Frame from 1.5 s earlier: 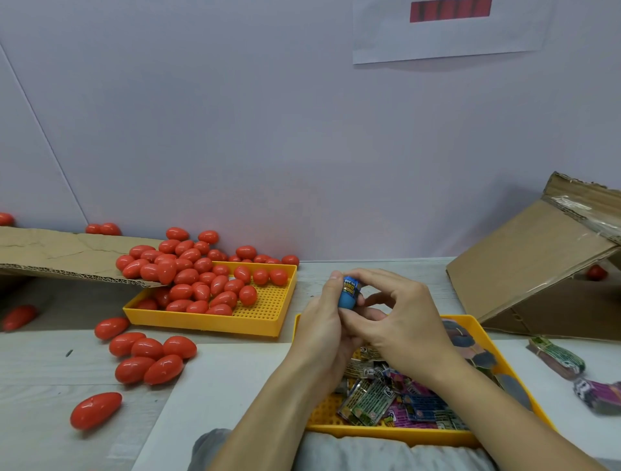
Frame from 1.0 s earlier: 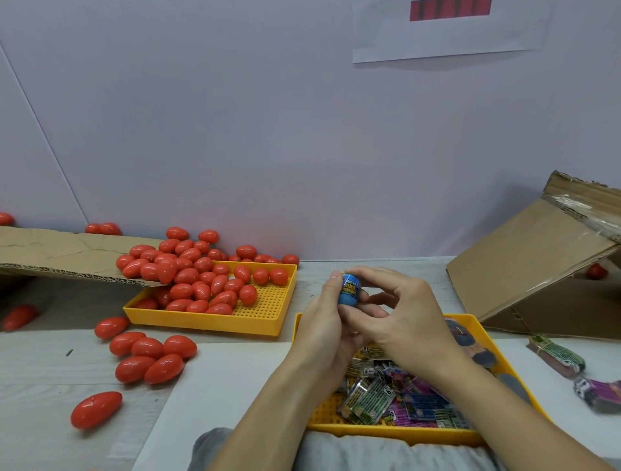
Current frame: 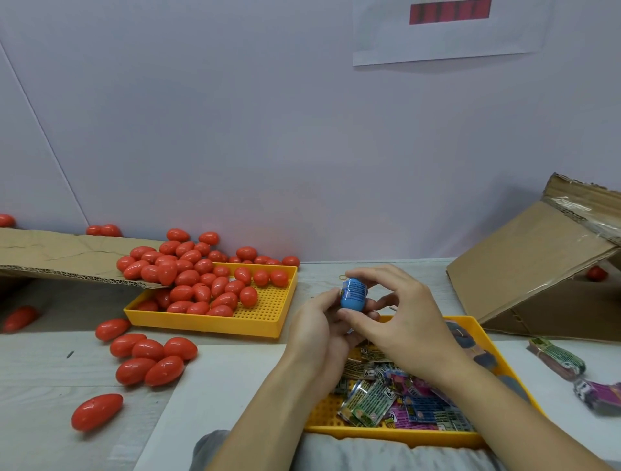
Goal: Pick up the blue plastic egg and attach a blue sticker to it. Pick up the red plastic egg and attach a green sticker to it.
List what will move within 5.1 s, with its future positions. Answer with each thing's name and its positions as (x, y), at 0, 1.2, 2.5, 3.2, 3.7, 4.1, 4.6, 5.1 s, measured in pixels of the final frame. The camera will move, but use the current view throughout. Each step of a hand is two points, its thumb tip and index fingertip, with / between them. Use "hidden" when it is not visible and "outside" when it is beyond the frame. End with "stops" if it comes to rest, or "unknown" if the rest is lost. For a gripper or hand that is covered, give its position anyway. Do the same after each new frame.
red plastic egg: (248, 297) (248, 297) (248, 297) hidden hidden (345, 266) (348, 290) (352, 286)
left hand: (339, 289)/(364, 290) (355, 281)/(343, 281) (360, 287)/(365, 300) (291, 274)/(298, 264) (256, 289)/(262, 282) (356, 278)/(341, 254) (367, 290)/(354, 272) (372, 280)/(359, 265)
right hand: (340, 310)/(343, 272) (358, 288)/(349, 271) (433, 249)/(413, 251) (360, 321)/(348, 334) (360, 317)/(349, 330) (335, 356)/(337, 354) (361, 286)/(350, 276) (373, 283)/(359, 275)

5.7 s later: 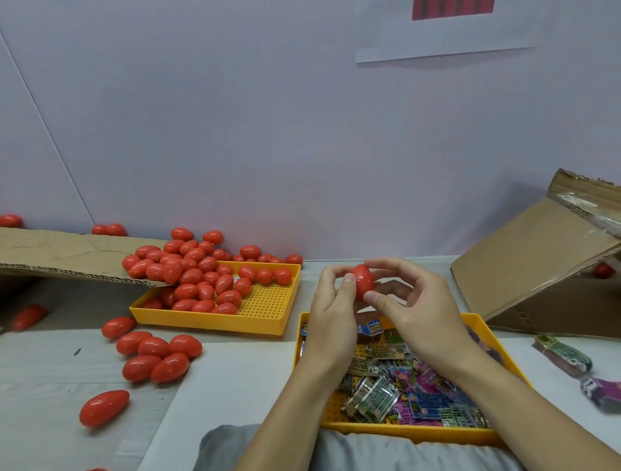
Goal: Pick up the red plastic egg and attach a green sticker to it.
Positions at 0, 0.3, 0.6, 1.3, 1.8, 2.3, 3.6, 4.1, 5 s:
red plastic egg: (362, 282) (363, 280) (359, 283) (362, 282) (366, 283) (319, 271) (312, 276) stops
left hand: (349, 273)/(367, 272) (362, 272)/(375, 271) (343, 277)/(370, 275) (356, 285)/(379, 282) (373, 282)/(361, 278) (320, 259)/(313, 267) (314, 263)/(308, 270) stops
right hand: (363, 293)/(364, 264) (360, 292)/(362, 264) (354, 295)/(357, 266) (351, 296)/(358, 263) (359, 294)/(357, 264) (342, 315)/(336, 309) (336, 356)/(339, 340) (336, 346)/(331, 336) (351, 315)/(349, 333)

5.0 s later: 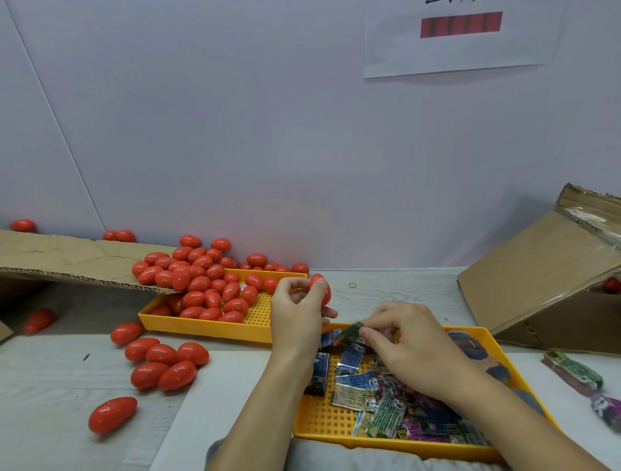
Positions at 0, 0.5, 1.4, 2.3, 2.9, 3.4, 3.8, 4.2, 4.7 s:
red plastic egg: (320, 289) (322, 302) (345, 314) (319, 298) (338, 307) (333, 304) (336, 306) stops
green sticker sleeve: (348, 334) (362, 312) (383, 288) (351, 290) (366, 292) (377, 283) (371, 299) (362, 308) (373, 290)
left hand: (320, 276)/(315, 282) (321, 285)/(338, 296) (376, 298)/(377, 321) (346, 272)/(352, 298) (378, 292)/(369, 312) (368, 289)/(364, 296) (366, 294)/(368, 296) (356, 293)/(362, 320) (382, 302)/(373, 288)
right hand: (358, 327)/(356, 345) (375, 303)/(367, 315) (393, 288)/(382, 297) (376, 291)/(365, 304) (375, 290)/(363, 295) (384, 286)/(377, 290) (375, 300)/(366, 304) (366, 312)/(360, 322) (377, 296)/(358, 298)

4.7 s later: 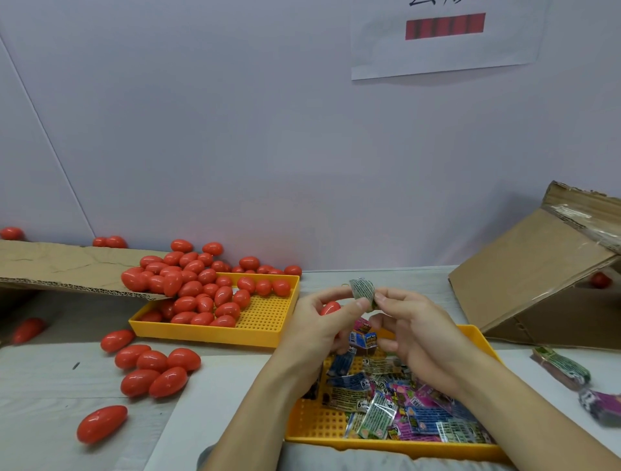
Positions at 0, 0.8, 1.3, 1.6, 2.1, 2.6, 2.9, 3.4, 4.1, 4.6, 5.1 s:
red plastic egg: (330, 310) (326, 315) (324, 311) (307, 302) (310, 303) (329, 317) (346, 306) (348, 299) (351, 298) (355, 307) (358, 305)
green sticker sleeve: (363, 291) (372, 298) (365, 294) (338, 290) (345, 293) (371, 291) (386, 280) (367, 291) (362, 293) (364, 303) (371, 304)
left hand: (372, 303)/(364, 289) (363, 300)/(362, 301) (356, 295)/(354, 292) (332, 285)/(334, 283) (341, 287)/(341, 285) (337, 286)/(351, 294) (348, 294)/(353, 290) (353, 294)/(351, 285) (361, 302)/(349, 282) (372, 317)/(359, 288) (370, 308)/(361, 286)
right hand: (367, 297)/(348, 300) (372, 299)/(348, 300) (367, 297)/(343, 296) (374, 294)/(366, 287) (347, 311)/(345, 300) (370, 288)/(367, 299) (386, 285)/(383, 285) (370, 294)/(371, 295) (366, 303)/(368, 295) (366, 290)/(368, 295) (373, 289)/(369, 295)

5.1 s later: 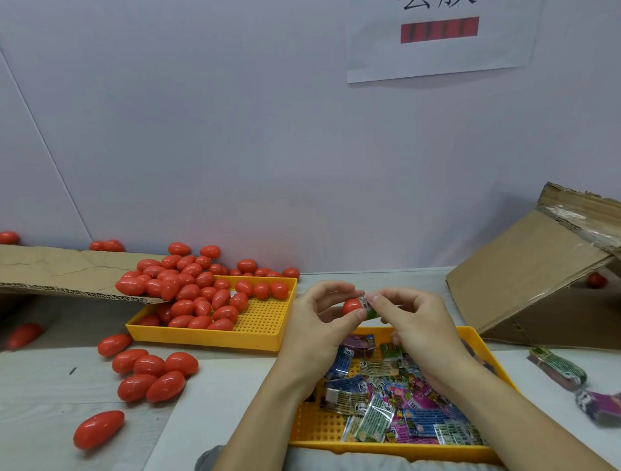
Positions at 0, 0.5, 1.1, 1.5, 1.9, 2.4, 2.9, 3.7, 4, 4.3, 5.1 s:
green sticker sleeve: (368, 306) (366, 306) (359, 298) (361, 296) (362, 297) (352, 298) (362, 304) (359, 300) (357, 296) (359, 295) (363, 302)
left hand: (367, 311)/(357, 288) (367, 316)/(357, 289) (362, 308)/(350, 288) (360, 309)/(349, 286) (360, 307)/(353, 288) (364, 304)/(355, 291) (361, 297)/(361, 291) (355, 292)/(362, 293) (349, 285)/(371, 297) (353, 287)/(373, 299) (359, 288)/(378, 308)
right hand: (370, 291)/(366, 297) (368, 292)/(359, 295) (360, 301)/(360, 291) (342, 320)/(359, 288) (343, 324)/(359, 289) (342, 324)/(347, 293) (343, 324)/(343, 292) (346, 319)/(346, 280) (344, 312)/(348, 274) (354, 310)/(348, 276) (356, 310)/(346, 277)

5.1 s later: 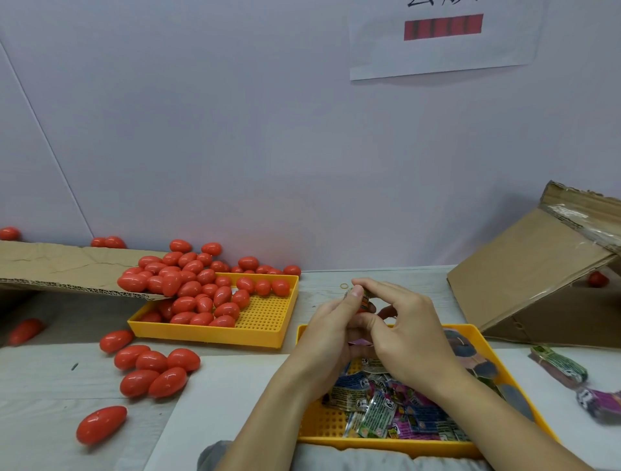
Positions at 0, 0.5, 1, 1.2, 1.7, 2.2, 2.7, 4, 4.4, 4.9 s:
red plastic egg: (365, 304) (361, 301) (363, 300) (363, 301) (353, 294) (357, 303) (356, 294) (352, 303) (354, 303) (432, 254)
green sticker sleeve: (365, 299) (361, 298) (364, 297) (363, 298) (352, 292) (355, 298) (357, 292) (351, 294) (356, 293) (428, 246)
left hand: (361, 285)/(380, 306) (347, 285)/(378, 302) (352, 284)/(375, 304) (353, 290)/(378, 306) (343, 287)/(379, 295) (360, 287)/(375, 307) (347, 288)/(368, 292) (343, 292)/(374, 304) (349, 280)/(363, 297) (337, 283)/(358, 299)
right hand: (358, 308)/(348, 274) (355, 309)/(349, 279) (354, 308)/(351, 280) (352, 308)/(354, 275) (347, 311)/(350, 275) (352, 314)/(346, 290) (357, 303)/(347, 277) (339, 315)/(349, 283) (342, 314)/(346, 286) (426, 250)/(420, 254)

